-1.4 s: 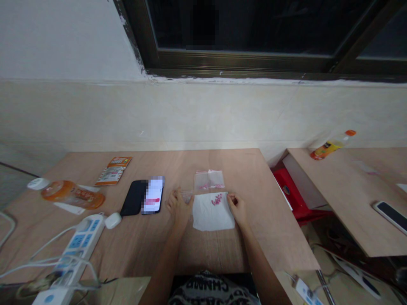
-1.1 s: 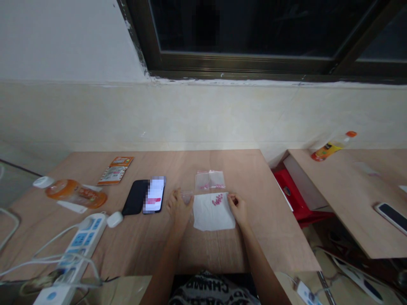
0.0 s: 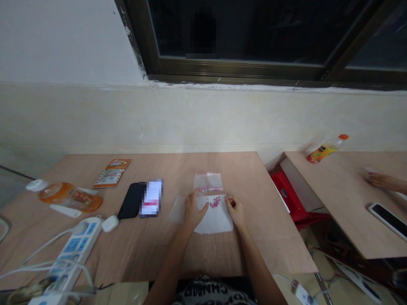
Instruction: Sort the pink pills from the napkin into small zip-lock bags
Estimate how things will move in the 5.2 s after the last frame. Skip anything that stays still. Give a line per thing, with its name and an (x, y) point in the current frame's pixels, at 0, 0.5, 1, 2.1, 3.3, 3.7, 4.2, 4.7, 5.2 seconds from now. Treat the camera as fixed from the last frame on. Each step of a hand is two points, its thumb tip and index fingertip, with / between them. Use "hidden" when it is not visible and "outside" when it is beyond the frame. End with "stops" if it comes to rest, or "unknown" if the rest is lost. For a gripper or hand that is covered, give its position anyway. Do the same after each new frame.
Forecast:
right hand: (226, 199)/(224, 201) (222, 198)/(219, 197) (220, 196)/(218, 197) (216, 200)/(214, 199) (213, 200)/(212, 201) (218, 200)/(217, 201) (219, 206)/(218, 204) (216, 201)/(215, 203) (215, 202)/(214, 205)

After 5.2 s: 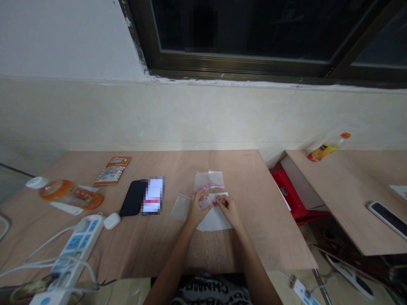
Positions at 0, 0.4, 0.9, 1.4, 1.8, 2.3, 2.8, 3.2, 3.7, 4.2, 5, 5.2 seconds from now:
left hand: (211, 205)/(205, 191) (211, 205)/(205, 191) (211, 205)/(205, 191) (212, 205)/(205, 190) (194, 195)/(200, 189) stops

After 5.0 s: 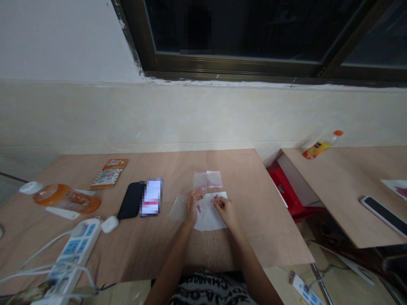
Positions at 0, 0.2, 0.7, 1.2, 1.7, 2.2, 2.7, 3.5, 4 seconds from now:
small clear zip-lock bag: (201, 204) (201, 205) (203, 204) (203, 203) (204, 203) (205, 204) (204, 203) (198, 185) (200, 177)
left hand: (194, 195)/(199, 190) (195, 195)/(199, 190) (195, 195)/(199, 190) (203, 197)/(199, 191) (203, 197)/(199, 194) (207, 200)/(202, 194) (209, 203)/(203, 195) (200, 186)/(198, 182) (201, 173)/(196, 167)
right hand: (214, 202)/(213, 203) (213, 199)/(212, 202) (210, 203)/(210, 204) (212, 206)/(211, 205) (213, 207)/(211, 201) (212, 206)/(210, 199) (211, 205)/(209, 199) (221, 198)/(221, 196) (223, 198)/(222, 200)

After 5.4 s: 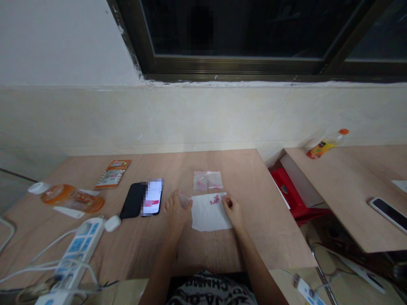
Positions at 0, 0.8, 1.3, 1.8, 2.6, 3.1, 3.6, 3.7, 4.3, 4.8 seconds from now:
small clear zip-lock bag: (184, 201) (201, 204) stops
left hand: (189, 200)/(177, 190) (207, 206)/(199, 193) stops
right hand: (222, 199)/(221, 200) (219, 200)/(218, 200) (220, 200)/(219, 200) (212, 199)/(210, 201) (218, 203)/(217, 203) (216, 200)/(216, 202) (218, 197)/(216, 197) (219, 197)/(216, 196) (219, 196)/(217, 197) (214, 197)/(213, 200)

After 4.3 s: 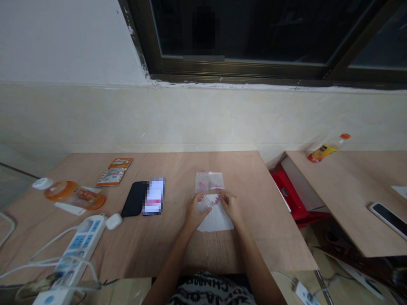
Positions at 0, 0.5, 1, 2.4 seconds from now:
left hand: (210, 209)/(203, 194) (209, 209)/(204, 195) (210, 209)/(203, 194) (191, 200)/(199, 193)

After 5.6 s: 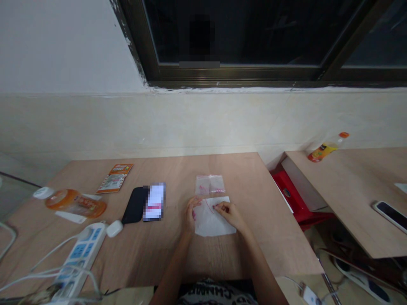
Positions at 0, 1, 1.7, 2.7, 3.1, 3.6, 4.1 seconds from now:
small clear zip-lock bag: (199, 209) (198, 212) (203, 214) (204, 211) (206, 212) (201, 203) (200, 181)
left hand: (191, 203)/(199, 201) (193, 201)/(190, 199) (206, 212)/(207, 208) (201, 208)/(203, 202) (206, 210)/(208, 205) (195, 202)/(195, 193) (201, 180)/(201, 173)
right hand: (215, 208)/(216, 211) (209, 212)/(209, 216) (208, 210)/(208, 213) (212, 207)/(211, 210) (211, 208)/(210, 212) (223, 200)/(221, 198) (229, 198)/(227, 202)

